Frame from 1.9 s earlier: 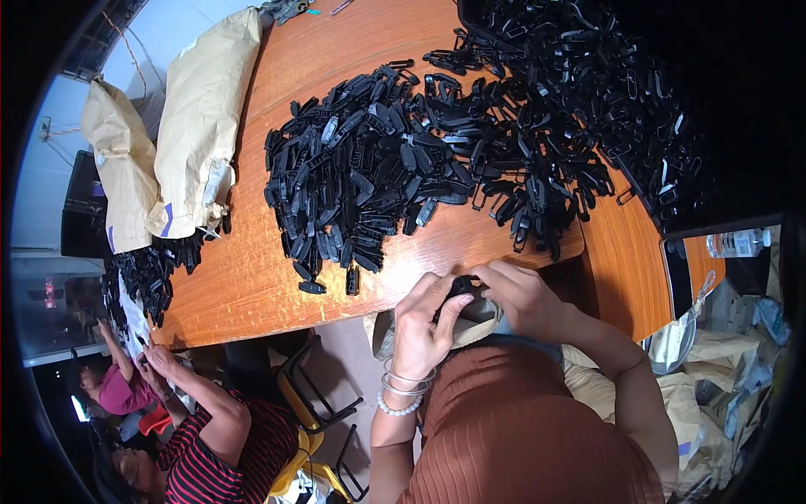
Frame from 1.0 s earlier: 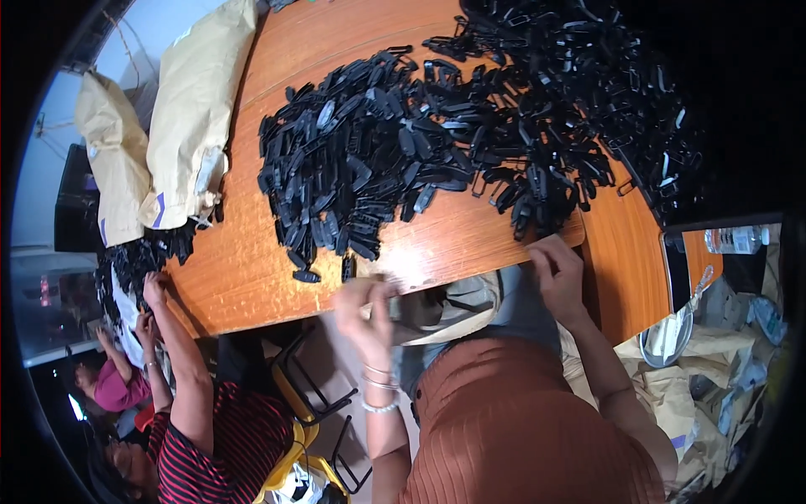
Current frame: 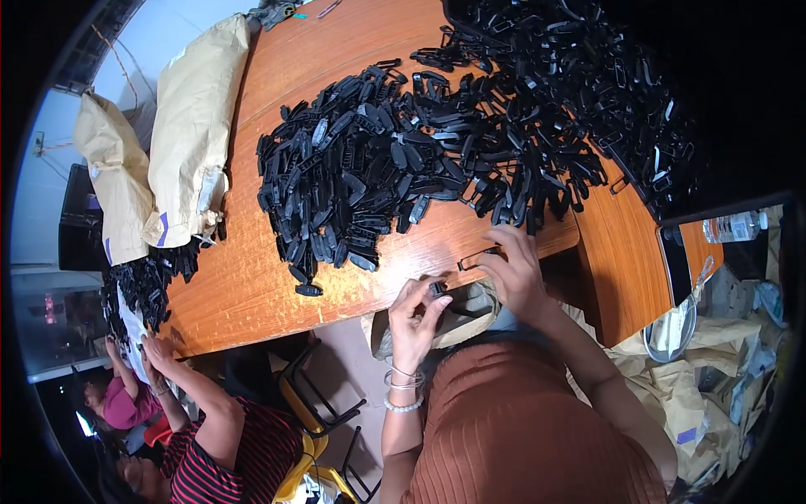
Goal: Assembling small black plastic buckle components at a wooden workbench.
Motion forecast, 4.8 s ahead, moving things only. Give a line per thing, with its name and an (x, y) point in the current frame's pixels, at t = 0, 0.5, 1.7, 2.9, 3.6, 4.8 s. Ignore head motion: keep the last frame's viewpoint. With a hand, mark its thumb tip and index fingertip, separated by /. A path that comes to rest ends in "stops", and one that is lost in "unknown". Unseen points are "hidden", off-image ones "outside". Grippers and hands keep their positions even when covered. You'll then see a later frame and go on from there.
black buckle frame: (476, 261) (468, 303) hidden hidden hidden hidden
black oval buckle cover: (363, 262) (363, 262) (359, 263) (421, 287) (436, 304) hidden
black buckle frame: hidden (499, 230) (499, 233) (432, 286) (447, 305) hidden
black oval buckle cover: hidden hidden hidden (361, 261) (361, 261) (428, 297)
black buckle frame: hidden hidden hidden (488, 224) (488, 224) (445, 281)
left hand: (444, 298)/(440, 283) (454, 315)/(449, 298) (355, 277)/(356, 262) (427, 295)/(414, 277) (420, 294)/(436, 289) (435, 309)/(422, 293)
right hand: (488, 268)/(485, 257) (476, 308)/(457, 287) (514, 235)/(503, 218) (452, 292)/(438, 270) (463, 303)/(451, 294) (465, 288)/(443, 267)

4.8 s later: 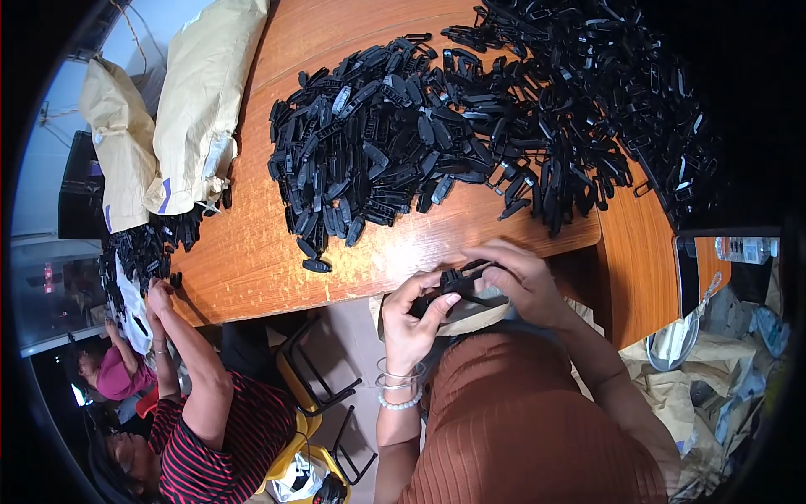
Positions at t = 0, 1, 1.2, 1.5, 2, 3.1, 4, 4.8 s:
black oval buckle cover: (450, 282) (463, 273) (472, 285) (459, 292) hidden hidden hidden hidden
black buckle frame: (474, 268) (474, 270) (485, 291) (467, 293) hidden hidden hidden hidden
black buckle frame: (514, 209) (514, 209) (514, 209) (514, 209) (498, 228) (488, 274) hidden hidden
black oval buckle cover: hidden hidden hidden hidden (361, 236) (474, 271) hidden hidden
black oval buckle cover: hidden hidden hidden hidden hidden hidden (377, 219) (420, 232)
black buckle frame: hidden hidden hidden hidden hidden hidden (528, 184) (507, 225)
left hand: (452, 295)/(440, 277) (472, 277)/(465, 260) (462, 289)/(469, 271) (471, 296)/(464, 278) (366, 238)/(356, 239) (471, 278)/(464, 256) (375, 225)/(384, 239) (425, 243)/(408, 238)
right hand: (487, 276)/(467, 252) (486, 280)/(473, 252) (488, 294)/(483, 282) (504, 268)/(496, 258) (505, 231)/(508, 223) (485, 284)/(477, 253) (526, 199)/(527, 193) (507, 216)/(495, 202)

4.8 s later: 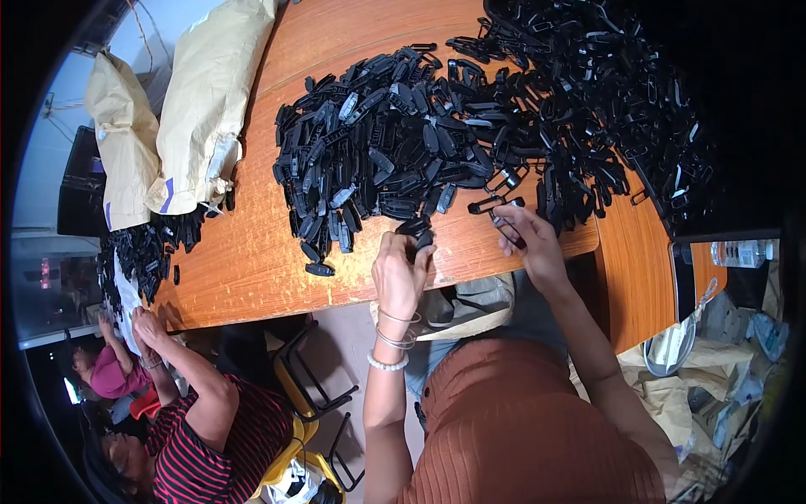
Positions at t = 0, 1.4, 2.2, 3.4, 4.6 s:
black oval buckle cover: (423, 238) (468, 278) hidden hidden hidden
black buckle frame: (509, 232) (479, 280) hidden hidden hidden
black oval buckle cover: (411, 226) (411, 226) (411, 226) (450, 262) hidden
black buckle frame: (486, 204) (486, 204) (486, 204) (468, 261) hidden
left hand: (428, 249)/(412, 243) (471, 280)/(470, 262) (435, 266)/(434, 251) (457, 276)/(452, 256) (319, 266)/(321, 282)
right hand: (509, 223)/(498, 209) (492, 284)/(483, 263) (497, 234)/(493, 225) (482, 272)/(468, 251) (515, 221)/(516, 213)

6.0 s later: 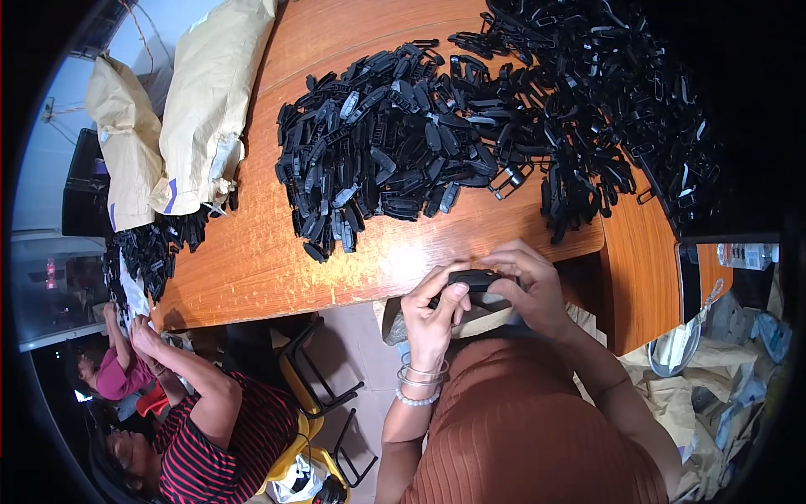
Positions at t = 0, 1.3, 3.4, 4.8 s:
black oval buckle cover: hidden (450, 269) (460, 309) hidden
black buckle frame: hidden (490, 231) (470, 306) hidden
black buckle frame: (509, 186) (509, 186) (509, 186) (526, 242)
left hand: (465, 282)/(466, 264) (471, 271)/(466, 242) (474, 306)/(472, 289) (495, 261)/(487, 247)
right hand: (492, 287)/(483, 269) (502, 237)/(491, 211) (513, 258)/(506, 252) (526, 261)/(514, 235)

